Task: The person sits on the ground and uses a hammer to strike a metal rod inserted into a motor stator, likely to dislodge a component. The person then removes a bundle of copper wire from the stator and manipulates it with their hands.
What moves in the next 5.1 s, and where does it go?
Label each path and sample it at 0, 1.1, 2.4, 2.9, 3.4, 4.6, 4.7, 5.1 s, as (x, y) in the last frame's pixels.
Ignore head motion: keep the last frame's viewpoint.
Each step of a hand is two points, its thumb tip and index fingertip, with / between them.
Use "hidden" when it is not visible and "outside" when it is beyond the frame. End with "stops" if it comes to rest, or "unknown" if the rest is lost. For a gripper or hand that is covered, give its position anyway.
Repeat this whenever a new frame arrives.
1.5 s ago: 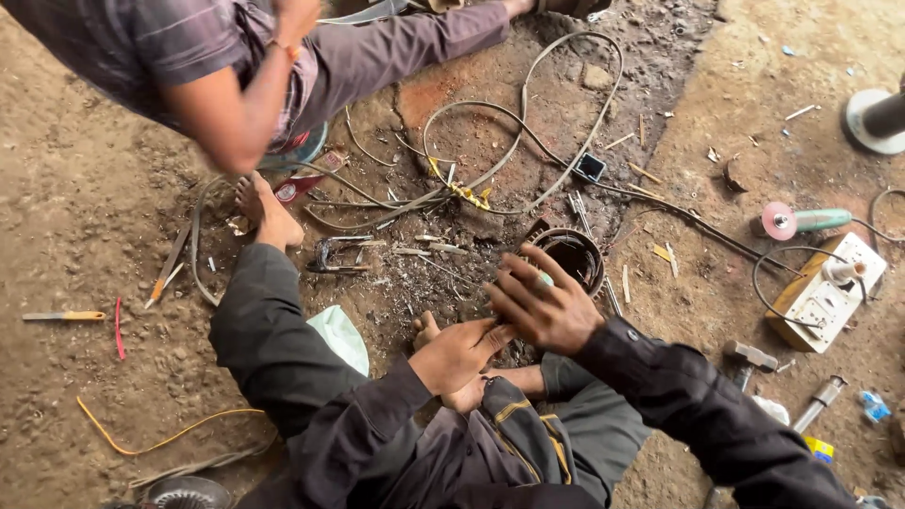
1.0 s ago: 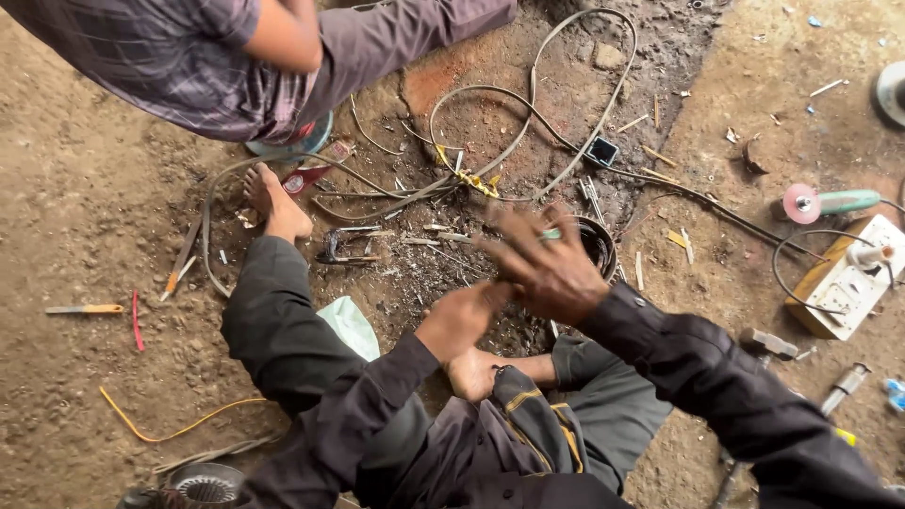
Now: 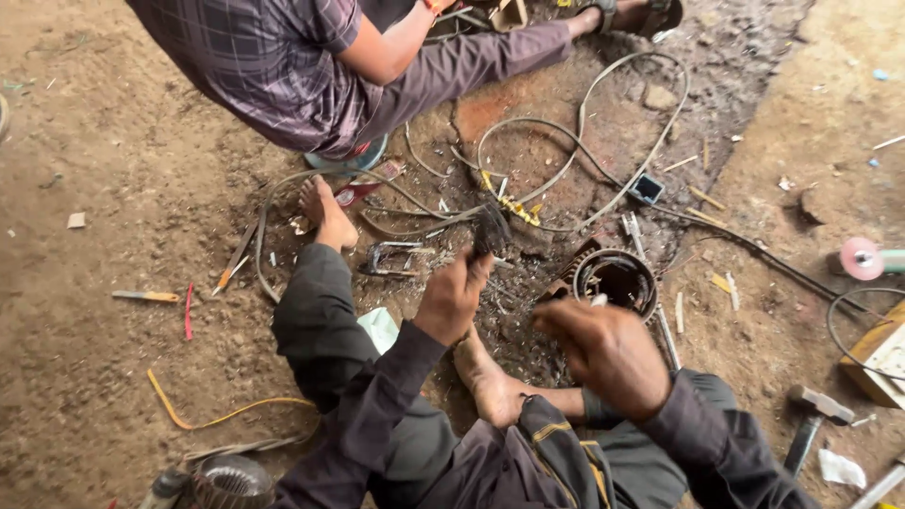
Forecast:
narrow dark wire bundle: (488, 233) (500, 291) hidden (524, 281) (531, 275) (533, 292) (537, 296) (512, 346)
left hand: (485, 262)/(485, 272) (465, 294)/(467, 319) (502, 315)/(506, 321) (500, 331)/(505, 322) (504, 327)/(495, 308) (517, 345)/(495, 306) (493, 329)/(494, 311) (520, 348)/(531, 355)
right hand: (545, 327)/(535, 318) (525, 310)/(516, 301) (531, 300)/(519, 293) (514, 263)/(516, 252) (521, 288)/(512, 277) (532, 304)/(512, 303) (535, 304)/(515, 308) (518, 328)/(504, 337)

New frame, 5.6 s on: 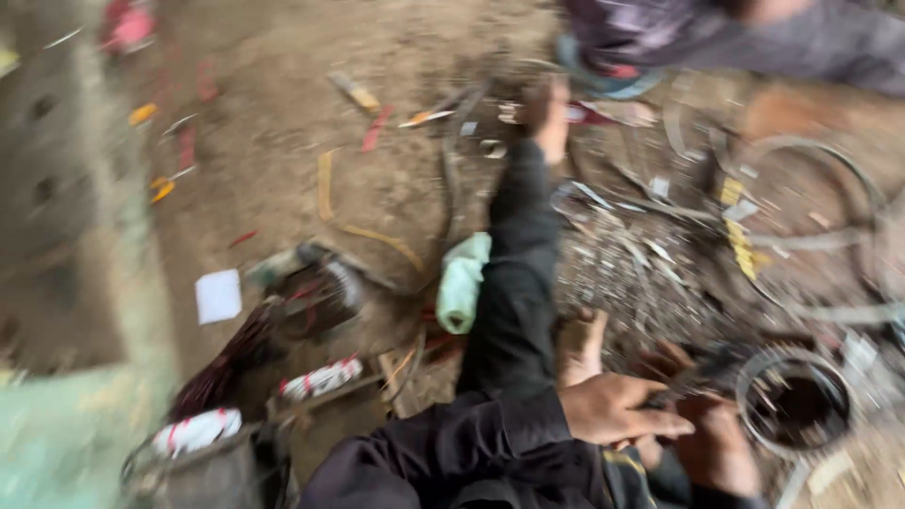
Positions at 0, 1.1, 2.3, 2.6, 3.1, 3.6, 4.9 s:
narrow dark wire bundle: (686, 385) hidden (451, 297) (451, 303) (436, 300) hidden hidden
looped dark copper wire coil: (580, 202) (580, 202) (580, 202) (580, 202) (580, 202) (580, 202) (588, 223)
pale green plastic bag: (461, 283) (471, 280) (386, 240) (386, 240) (381, 246) (392, 231) (392, 231)
left hand: (671, 418)/(671, 417) (463, 290)/(450, 295) (439, 305)/(430, 299) (446, 317)/(435, 316) (404, 268)/(402, 275) (545, 85)/(532, 84) (461, 134)/(467, 134)
right hand: (712, 381)/(666, 348) (722, 321)/(702, 309) (733, 343)/(715, 332) (737, 347)/(719, 335) (750, 358)/(731, 344) (698, 402)/(683, 391) (577, 256)/(589, 249)

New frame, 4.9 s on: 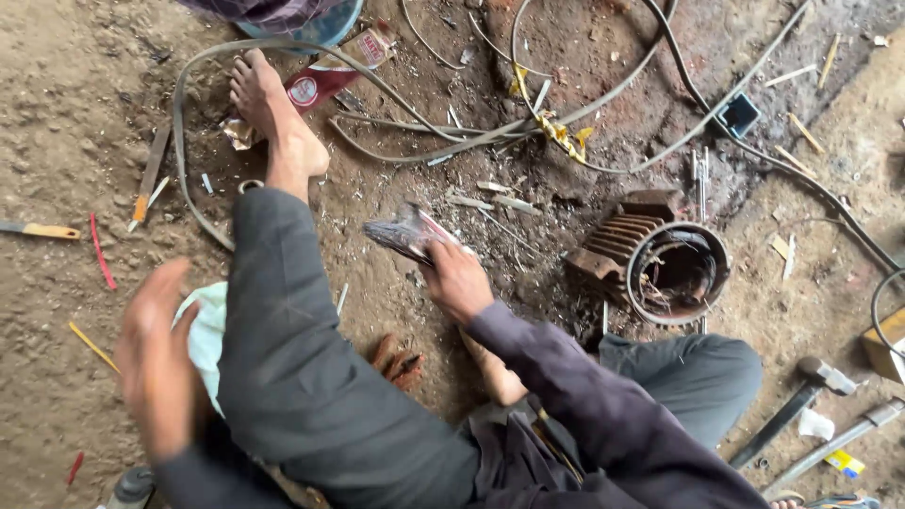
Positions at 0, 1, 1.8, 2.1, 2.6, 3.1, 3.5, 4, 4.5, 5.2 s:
looped dark copper wire coil: (410, 235) (534, 389) (544, 408) (488, 448) (519, 433) (546, 428) (548, 429) (565, 427) (573, 451) (571, 432)
left hand: (150, 303)/(175, 267) (522, 396)/(537, 386) (526, 422)/(560, 407) (467, 455)/(491, 433) (508, 451)/(523, 427) (544, 481)/(531, 419) (525, 469)/(530, 436) (558, 484)/(497, 398) (568, 466)/(539, 379) (534, 414)/(554, 405)
right hand: (424, 267)/(432, 250) (669, 488)/(684, 446) (613, 443)/(626, 392) (562, 478)/(538, 419) (541, 461)/(517, 412) (558, 452)/(544, 402) (574, 449)/(559, 434) (590, 434)/(580, 448) (587, 457)/(576, 432) (598, 440)/(614, 389)

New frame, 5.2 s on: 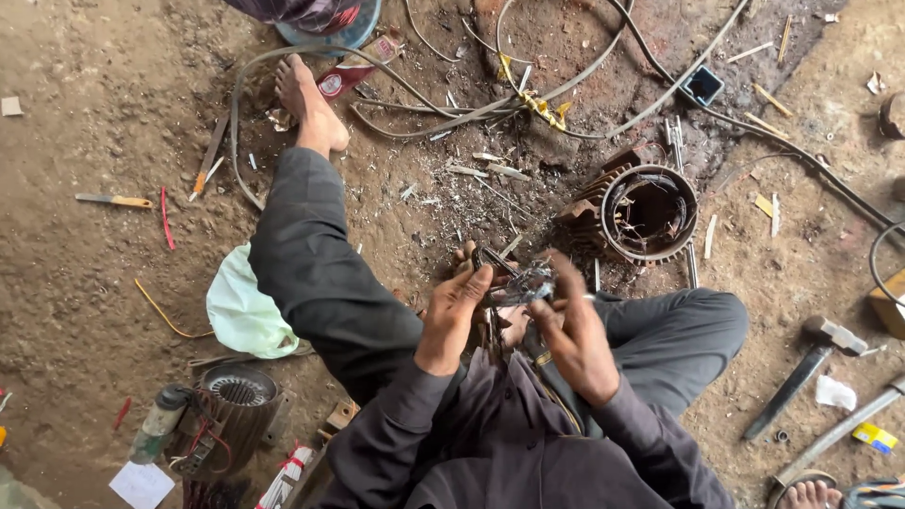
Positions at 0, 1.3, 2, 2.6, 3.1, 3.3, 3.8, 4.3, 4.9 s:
looped dark copper wire coil: (512, 287) (527, 326) (542, 331) (536, 333) (543, 341) (529, 329) (539, 325) (570, 366) (560, 313)
left hand: (483, 274)/(506, 284) (508, 315)/(546, 307) (550, 376)/(569, 375) (541, 355)/(547, 374) (540, 358)/(547, 377) (533, 350)/(540, 369) (549, 360)/(553, 364) (579, 410)/(577, 360) (565, 349)/(556, 346)
right hand: (539, 304)/(551, 264) (556, 359)/(553, 249) (535, 348)/(521, 279) (595, 275)/(520, 300) (593, 272)/(521, 297) (587, 265)/(500, 273) (550, 294)/(533, 254) (634, 360)/(544, 337) (614, 251)/(570, 293)

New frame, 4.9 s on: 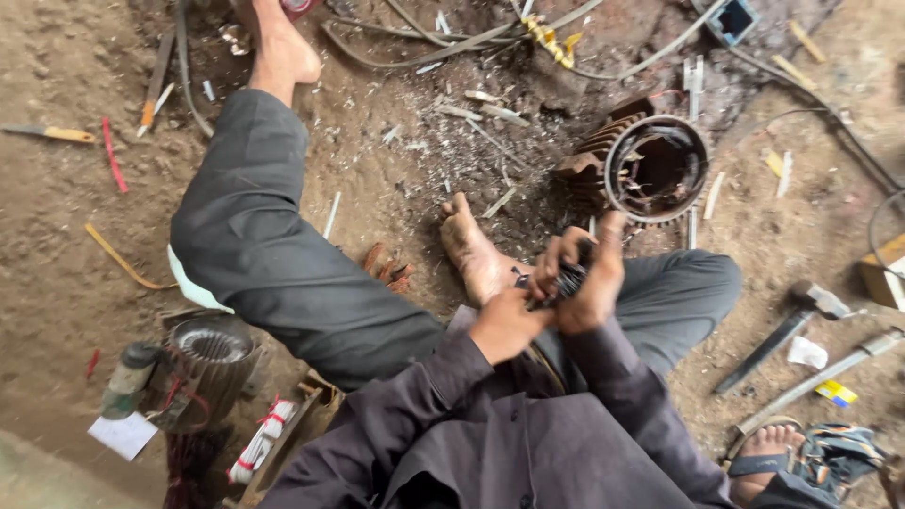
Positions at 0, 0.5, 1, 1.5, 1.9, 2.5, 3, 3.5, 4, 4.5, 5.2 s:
looped dark copper wire coil: (560, 280) (532, 259) (508, 303) (516, 312) (483, 233) (431, 208) (446, 233) (438, 241) (438, 254) (440, 266) (437, 271)
left hand: (561, 316)/(550, 310) (542, 299)/(540, 307) (522, 329)/(525, 328) (518, 337)/(519, 325) (494, 246)/(501, 259) (498, 239)/(504, 208) (450, 347)/(378, 173) (425, 213)/(411, 222) (422, 216)/(411, 226) (422, 234)/(408, 248) (411, 237)/(400, 253)
right hand: (630, 219)/(574, 263) (591, 246)/(579, 181) (523, 292)/(480, 262) (529, 300)/(542, 289) (528, 222)/(477, 169) (494, 259)/(483, 232) (522, 275)/(505, 263) (527, 313)/(522, 300) (495, 296)/(494, 294) (506, 286)/(544, 262) (491, 321)/(552, 260)

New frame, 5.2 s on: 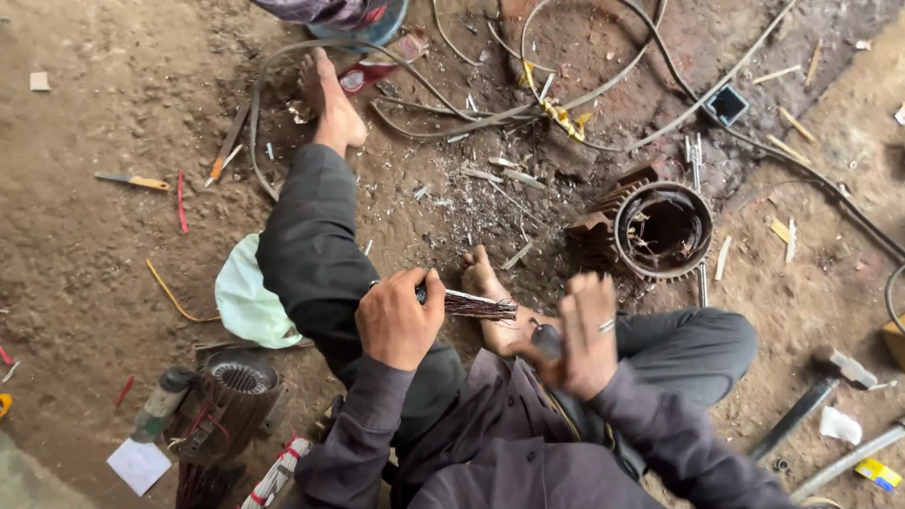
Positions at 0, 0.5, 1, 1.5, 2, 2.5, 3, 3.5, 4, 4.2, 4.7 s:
looped dark copper wire coil: (455, 303) (492, 331) (503, 288) (408, 228) (415, 222) (415, 221) (416, 223) (417, 225) (415, 223) (415, 222) (408, 219)
pale insulation strip: (525, 178) (525, 178) (525, 178) (525, 178) (502, 198) (514, 198) (519, 201) stops
left hand: (434, 272)/(422, 287) (482, 304)/(462, 314) (500, 317)/(476, 270) (433, 239)/(445, 246) (434, 230)/(450, 239) (434, 232)/(449, 242) (434, 232)/(449, 241) (434, 232)/(451, 242) (432, 230)/(451, 241) (432, 230)/(449, 241) (423, 228)/(441, 233)
right hand: (503, 347)/(556, 287) (487, 352)/(480, 325) (480, 334)/(475, 338) (518, 192)/(532, 194) (516, 197)/(526, 200) (526, 202)/(533, 205) (513, 209)/(516, 212) (501, 208)/(511, 212) (499, 201)/(503, 205) (504, 199)/(507, 201) (527, 243)/(526, 239)

